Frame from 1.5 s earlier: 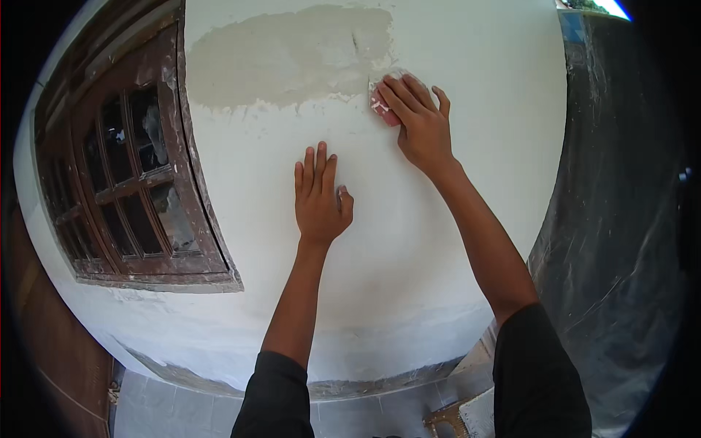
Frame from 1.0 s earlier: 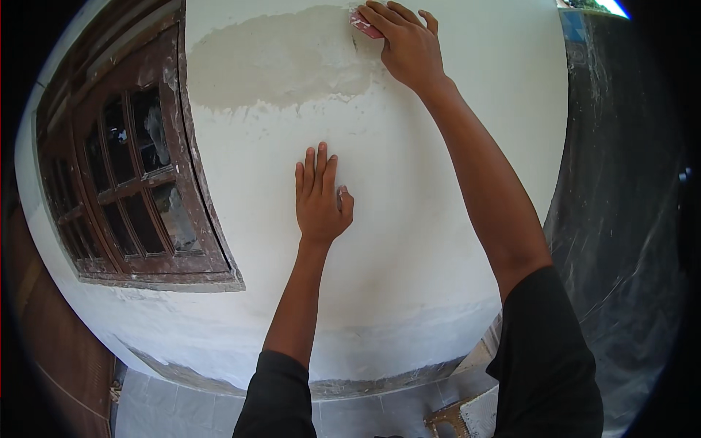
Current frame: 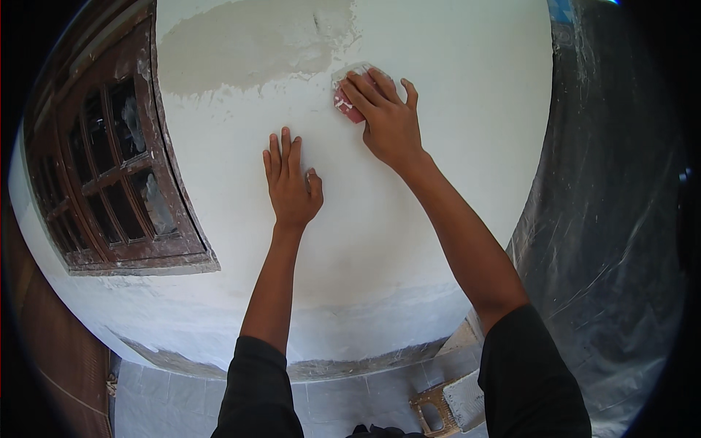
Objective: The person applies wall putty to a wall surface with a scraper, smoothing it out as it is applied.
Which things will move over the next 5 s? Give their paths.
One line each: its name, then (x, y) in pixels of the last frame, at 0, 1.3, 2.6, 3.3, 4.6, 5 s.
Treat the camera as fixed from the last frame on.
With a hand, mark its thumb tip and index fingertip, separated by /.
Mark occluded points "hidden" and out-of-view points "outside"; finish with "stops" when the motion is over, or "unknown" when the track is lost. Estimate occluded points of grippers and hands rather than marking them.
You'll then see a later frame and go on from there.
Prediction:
red plastic putty scraper: (353, 94) (488, 394) (477, 386) (479, 387) (484, 384) (491, 379)
left hand: (306, 172)/(297, 138) (452, 409)/(454, 392) (453, 413)/(456, 397) stops
right hand: (372, 111)/(346, 84) (486, 397)/(487, 391) (478, 395)/(478, 390) (481, 392)/(480, 389) (487, 386)/(487, 382) (493, 379)/(493, 375)

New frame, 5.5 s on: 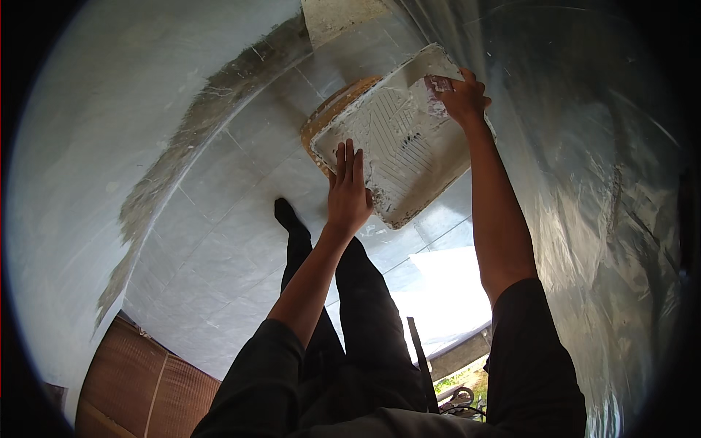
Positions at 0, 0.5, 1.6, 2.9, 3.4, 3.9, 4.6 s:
red plastic putty scraper: (433, 94) (436, 93) (423, 102) (365, 134) (385, 170) (305, 62) hidden
putty-coated paint tray: (401, 136) (399, 138) (389, 144) (373, 137) stops
left hand: (362, 187)/(359, 149) (370, 191)/(360, 147) (344, 202)/(336, 161) (345, 202)/(331, 164) (325, 206)/(309, 152) unknown
right hand: (439, 91)/(439, 78) (434, 90)/(438, 78) (419, 101)/(421, 86) (372, 148)/(366, 133) (386, 176)/(388, 156) (322, 87)/(329, 0) unknown

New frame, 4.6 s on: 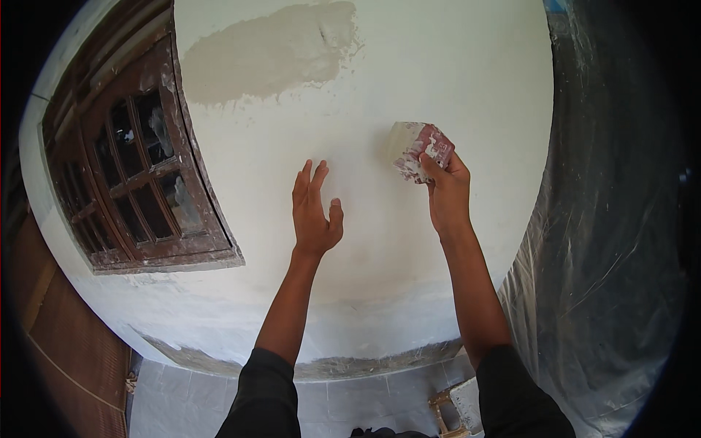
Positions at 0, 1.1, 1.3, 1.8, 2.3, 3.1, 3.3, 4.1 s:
red plastic putty scraper: (419, 151) (348, 54) (335, 33) (357, 58) (363, 130) (365, 141) (368, 144) (374, 106)
left hand: (334, 198)/(324, 166) (312, 165)/(303, 137) stops
right hand: (422, 155)/(419, 139) (370, 62)/(343, 46) (358, 39)/(333, 23) (381, 71)/(353, 47) (386, 143)/(357, 121) (383, 159)/(359, 135) (379, 156)/(364, 136) (374, 113)/(378, 113)

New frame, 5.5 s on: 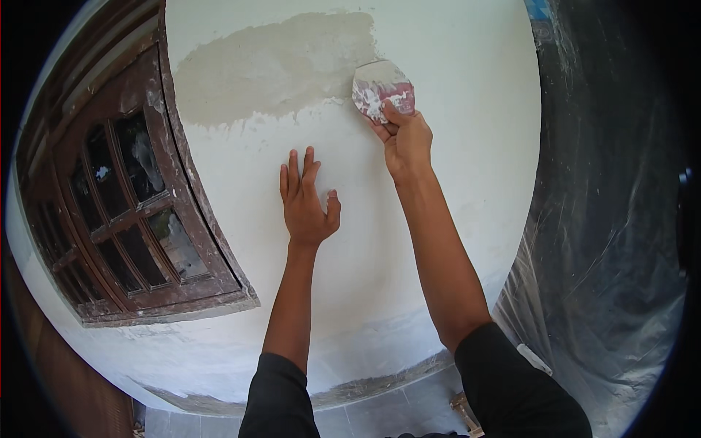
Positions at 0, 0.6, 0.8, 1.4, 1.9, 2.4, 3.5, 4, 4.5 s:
red plastic putty scraper: (382, 92) (385, 88) (378, 76) (366, 64) (376, 102) (380, 180) (491, 299) (523, 378) (496, 407)
left hand: (327, 191)/(317, 163) (326, 191)/(317, 162) (326, 191)/(317, 162) (329, 191)/(319, 163) (324, 191)/(314, 162) (324, 191)/(314, 163) (463, 307)/(460, 281) (500, 375)/(492, 359) (479, 392)/(477, 376)
right hand: (386, 108)/(387, 110) (390, 98)/(386, 97) (384, 85)/(383, 84) (375, 71)/(371, 73) (380, 112)/(384, 113) (381, 184)/(385, 183) (493, 303)/(497, 294) (524, 380)/(524, 373) (499, 412)/(498, 405)

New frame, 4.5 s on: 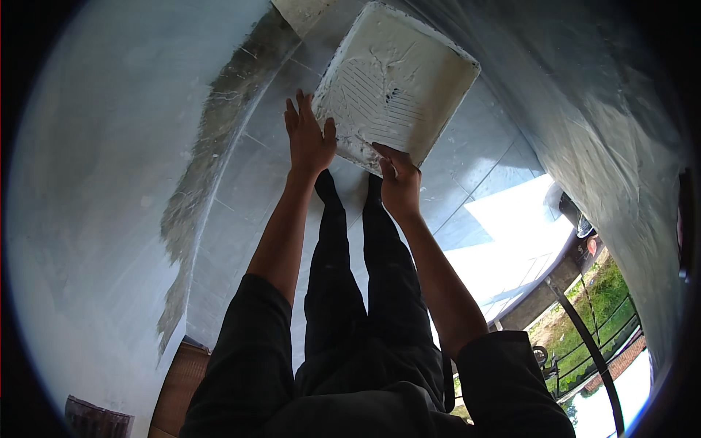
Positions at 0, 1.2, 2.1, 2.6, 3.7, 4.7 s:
red plastic putty scraper: (375, 152) (450, 172) (430, 151) (441, 174) (429, 126) (362, 75)
right hand: (383, 161)/(377, 146) (456, 181)/(454, 168) (443, 169)/(437, 150) (454, 187)/(436, 180) (439, 130)/(435, 121) (374, 86)/(362, 72)

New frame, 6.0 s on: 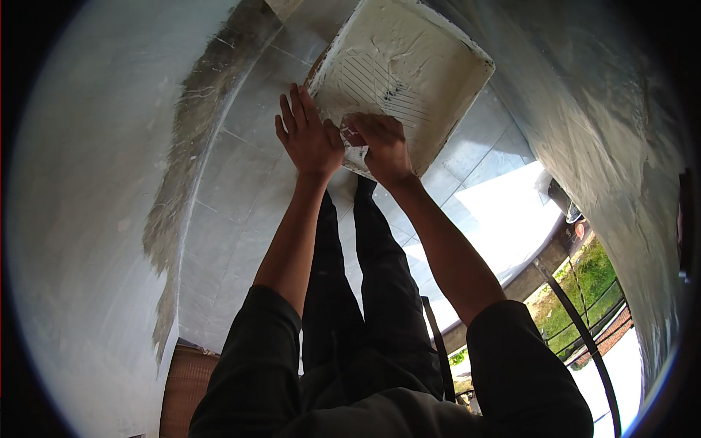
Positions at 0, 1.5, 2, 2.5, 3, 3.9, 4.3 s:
red plastic putty scraper: (353, 129) (372, 151) (426, 114) hidden hidden hidden hidden
left hand: (327, 123)/(298, 88) (326, 120)/(296, 86) (327, 123)/(286, 76) unknown
right hand: (359, 137)/(352, 124) (382, 156)/(375, 141) (436, 115)/(429, 93) unknown

